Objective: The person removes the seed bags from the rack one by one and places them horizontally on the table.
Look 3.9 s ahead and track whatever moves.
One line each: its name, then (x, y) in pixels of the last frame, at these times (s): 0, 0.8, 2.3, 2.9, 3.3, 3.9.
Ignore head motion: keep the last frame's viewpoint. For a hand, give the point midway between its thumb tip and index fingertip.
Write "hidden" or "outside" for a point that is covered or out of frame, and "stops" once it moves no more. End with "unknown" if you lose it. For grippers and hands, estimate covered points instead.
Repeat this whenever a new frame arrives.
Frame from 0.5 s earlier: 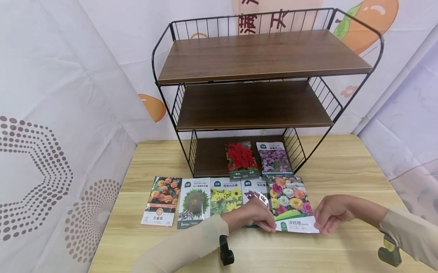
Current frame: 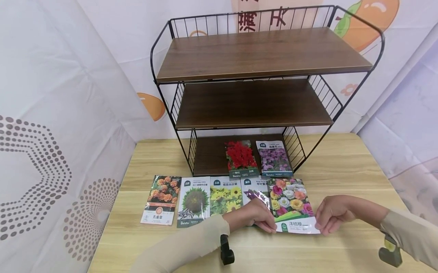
left hand: (281, 229) (284, 224) (286, 224) (287, 225) (287, 225) (282, 206)
right hand: (323, 229) (326, 223) (324, 220) (326, 220) (328, 218) (296, 195)

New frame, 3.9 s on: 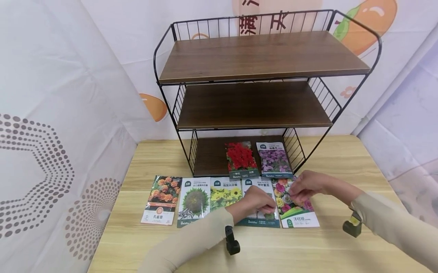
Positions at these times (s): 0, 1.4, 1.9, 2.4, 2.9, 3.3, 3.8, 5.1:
red flower seed packet: (242, 160) (240, 160) (240, 160) (239, 160) (239, 160) (240, 158) (244, 155) (285, 183)
left hand: (281, 206) (235, 174) (229, 174) (228, 172) (228, 172) (230, 172) (235, 173) (274, 205)
right hand: (295, 195) (259, 168) (260, 168) (259, 170) (260, 169) (262, 170) (267, 171) (312, 207)

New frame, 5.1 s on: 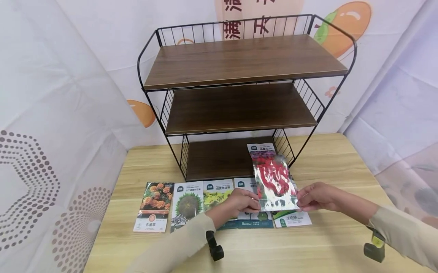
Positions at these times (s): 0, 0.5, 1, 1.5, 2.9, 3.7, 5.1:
red flower seed packet: (275, 183) (286, 193) (295, 196) (306, 195) (314, 193) stops
left hand: (265, 205) (278, 219) (288, 221) (301, 217) (311, 216) (310, 216) (312, 219)
right hand: (302, 205) (316, 216) (327, 219) (339, 216) (350, 214) stops

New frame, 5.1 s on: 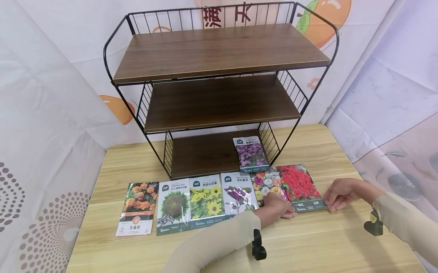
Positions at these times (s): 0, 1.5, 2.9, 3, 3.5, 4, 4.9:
red flower seed packet: (300, 187) (292, 193) stops
left hand: (299, 210) (280, 193) (243, 167) (242, 167) (241, 170) (243, 172) (243, 175)
right hand: (333, 206) (290, 174) (273, 167) (273, 167) (271, 169) stops

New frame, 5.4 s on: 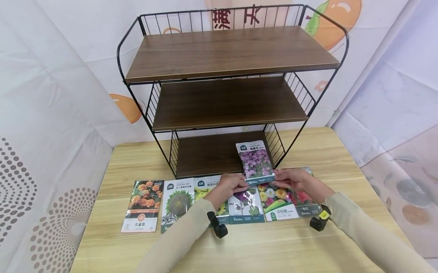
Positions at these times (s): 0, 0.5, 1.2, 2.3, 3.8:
purple flower seed packet: (256, 162) (261, 169) (278, 187) (311, 185) (330, 186)
left hand: (251, 181) (258, 194) (274, 215) (307, 208) (328, 206)
right hand: (278, 176) (285, 184) (307, 206) (345, 206) (364, 206)

